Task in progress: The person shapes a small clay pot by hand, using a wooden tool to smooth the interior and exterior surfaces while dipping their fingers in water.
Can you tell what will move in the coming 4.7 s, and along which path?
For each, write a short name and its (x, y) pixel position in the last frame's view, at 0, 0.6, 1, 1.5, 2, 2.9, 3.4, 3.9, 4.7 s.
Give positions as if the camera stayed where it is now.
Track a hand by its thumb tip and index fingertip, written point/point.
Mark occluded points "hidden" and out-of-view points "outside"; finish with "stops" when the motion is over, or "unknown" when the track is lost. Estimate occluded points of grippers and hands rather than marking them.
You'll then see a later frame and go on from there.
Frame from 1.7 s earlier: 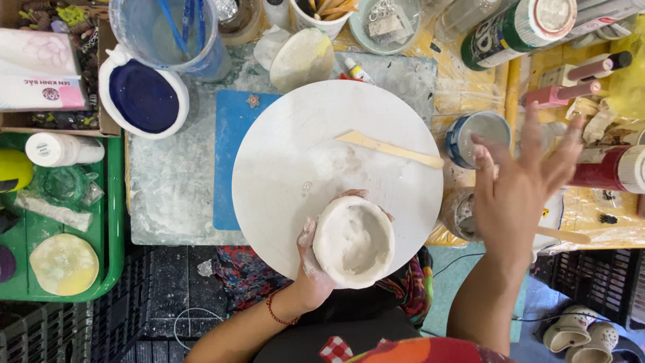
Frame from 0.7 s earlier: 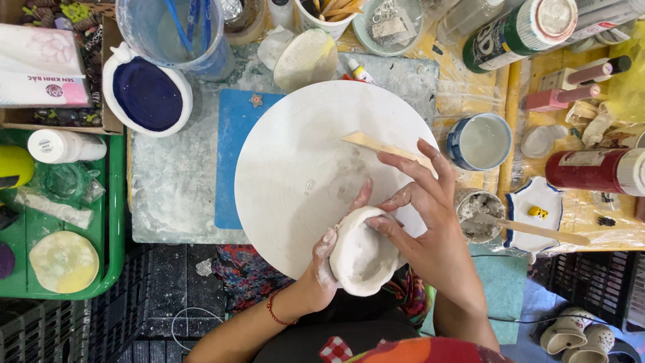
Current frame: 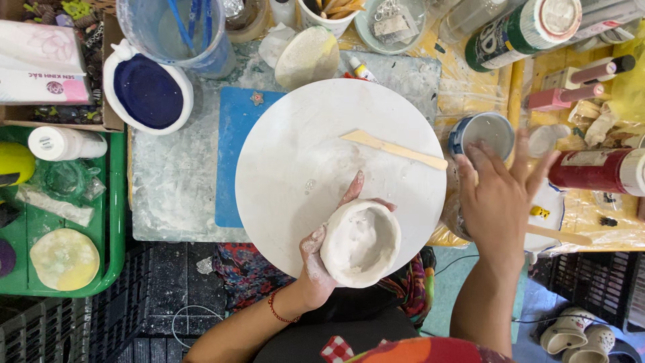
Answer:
left hand: (318, 225)/(360, 217) (321, 233)/(349, 214) (340, 241)/(347, 184) (342, 245)/(350, 187) (339, 242)/(351, 187) (323, 243)/(332, 183) (302, 232)/(340, 222) (310, 231)/(349, 206) (318, 242)/(346, 193)
right hand: (461, 159)/(468, 148) (458, 150)/(463, 135) (388, 298)/(390, 206) (390, 302)/(398, 210) (404, 318)/(403, 221) (414, 299)/(389, 218) (483, 159)/(504, 135) (432, 259)/(441, 195) (341, 337)/(362, 240)

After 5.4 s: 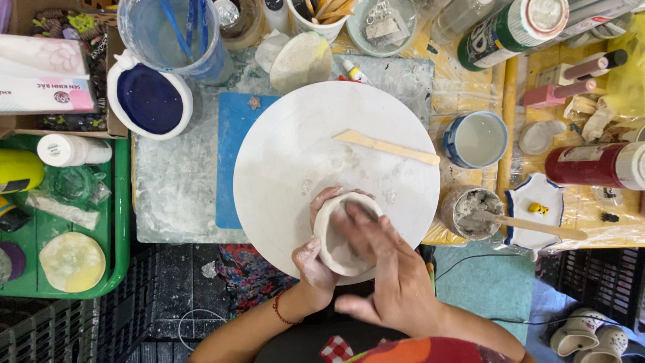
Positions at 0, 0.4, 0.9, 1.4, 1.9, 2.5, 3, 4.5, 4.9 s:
small white clay pot: (349, 234) (347, 234) (346, 238) (351, 237) (354, 232) (357, 231) (361, 232) (363, 239) (362, 241)
left hand: (315, 241)/(339, 191) (304, 243)/(331, 195) (305, 233)/(351, 188) (306, 239)/(330, 228) (332, 252)/(340, 207) (343, 252)/(339, 189) (346, 253)/(345, 189) (337, 250)/(353, 194) (335, 246)/(360, 193)
right hand: (331, 315)/(371, 222) (393, 338)/(378, 258) (446, 153)/(469, 126) (501, 162)/(498, 137) (371, 285)/(393, 212) (373, 295)/(392, 217) (490, 157)/(514, 147) (395, 228)/(420, 204) (373, 215)/(382, 201)

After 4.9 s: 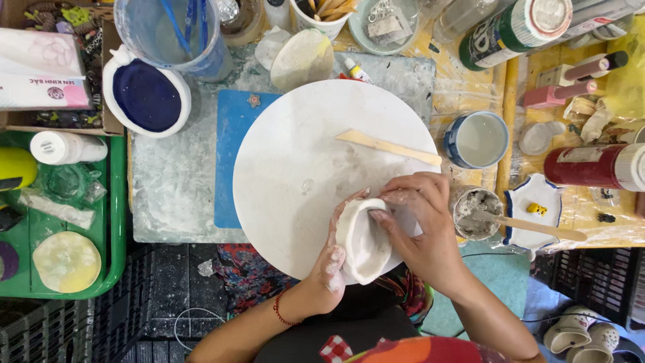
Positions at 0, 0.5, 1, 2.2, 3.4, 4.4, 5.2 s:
small white clay pot: (365, 240) (360, 236) (363, 240) (368, 249) (370, 248) (371, 248) (378, 235)
left hand: (339, 245)/(362, 192) (341, 262)/(323, 241) (335, 248)/(347, 220) (339, 252)/(357, 208) (360, 278)/(353, 203) (374, 293)/(346, 211) (381, 283)/(356, 188)
right hand: (376, 214)/(385, 200) (475, 152)/(483, 148) (457, 154)/(464, 153) (383, 231)/(364, 202) (377, 220)/(384, 206) (481, 170)/(480, 170) (485, 164)/(495, 167)

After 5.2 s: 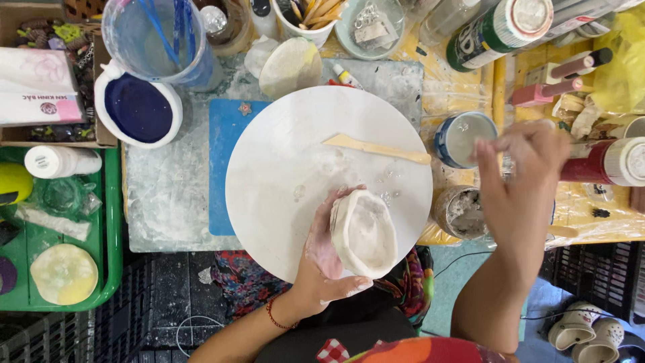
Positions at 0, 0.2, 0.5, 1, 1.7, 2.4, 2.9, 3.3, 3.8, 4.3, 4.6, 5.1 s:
small white clay pot: (364, 234) (368, 246) (358, 246) (364, 254) (355, 238) (357, 255) (361, 250) (364, 251) (357, 246) (350, 245) (348, 242) (347, 240)
left hand: (368, 282)/(341, 188) (368, 298)/(350, 195) (352, 300)/(341, 195) (357, 307)/(349, 200) (315, 256)/(336, 218) (314, 248)/(352, 235) (316, 244)/(355, 231) (333, 267)/(365, 204) (333, 275)/(354, 197) (309, 255)/(345, 219) (303, 237)/(351, 214) (297, 239)/(340, 216)
right hand: (468, 158)/(478, 160) (369, 226)/(376, 192) (372, 221)/(367, 208) (374, 225)/(376, 214) (460, 144)/(466, 139) (346, 232)/(363, 210) (385, 234)/(373, 195) (446, 154)/(450, 148) (416, 318)/(372, 251) (354, 356)/(335, 264) (339, 342)/(332, 245) (413, 291)/(402, 232)

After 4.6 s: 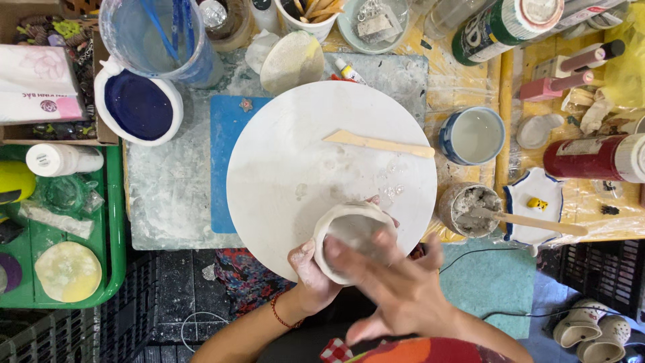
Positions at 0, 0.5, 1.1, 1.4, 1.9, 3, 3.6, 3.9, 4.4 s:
small white clay pot: (354, 242) (352, 240) (368, 249) (359, 248) (361, 243) (379, 273) stops
left hand: (308, 237)/(357, 214) (302, 238)/(345, 216) (373, 302)/(339, 196) (392, 290)/(330, 223) (393, 270)/(336, 236) (402, 306)/(356, 271) (397, 298)/(362, 270) (398, 295)/(354, 264) (394, 302)/(350, 261)
right hand: (343, 344)/(338, 245) (421, 295)/(410, 235) (452, 155)/(455, 152) (455, 152)/(454, 141) (375, 297)/(391, 262) (378, 259)/(402, 218) (384, 252)/(401, 223) (392, 254)/(403, 223) (378, 258)/(398, 225)

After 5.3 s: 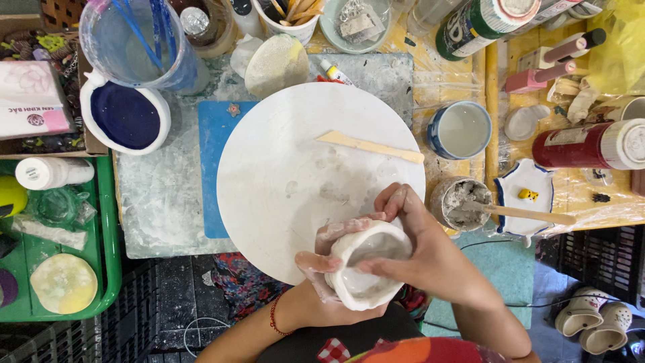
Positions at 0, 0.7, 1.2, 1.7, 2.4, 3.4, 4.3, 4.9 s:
small white clay pot: (369, 265) (367, 254) (362, 237) (360, 250) (364, 257) (340, 247) (322, 231) (324, 228)
left hand: (389, 293)/(341, 253) (394, 288)/(337, 239) (393, 273)/(334, 218) (376, 299)/(334, 210) (388, 310)/(338, 221) (368, 269)/(321, 231) (258, 216)/(325, 182) (275, 203)/(335, 177)
right hand: (365, 265)/(387, 220) (394, 240)/(391, 213) (434, 147)/(443, 137) (397, 301)/(381, 219) (448, 316)/(393, 234) (445, 156)/(452, 131) (338, 327)/(333, 245) (336, 307)/(344, 229)

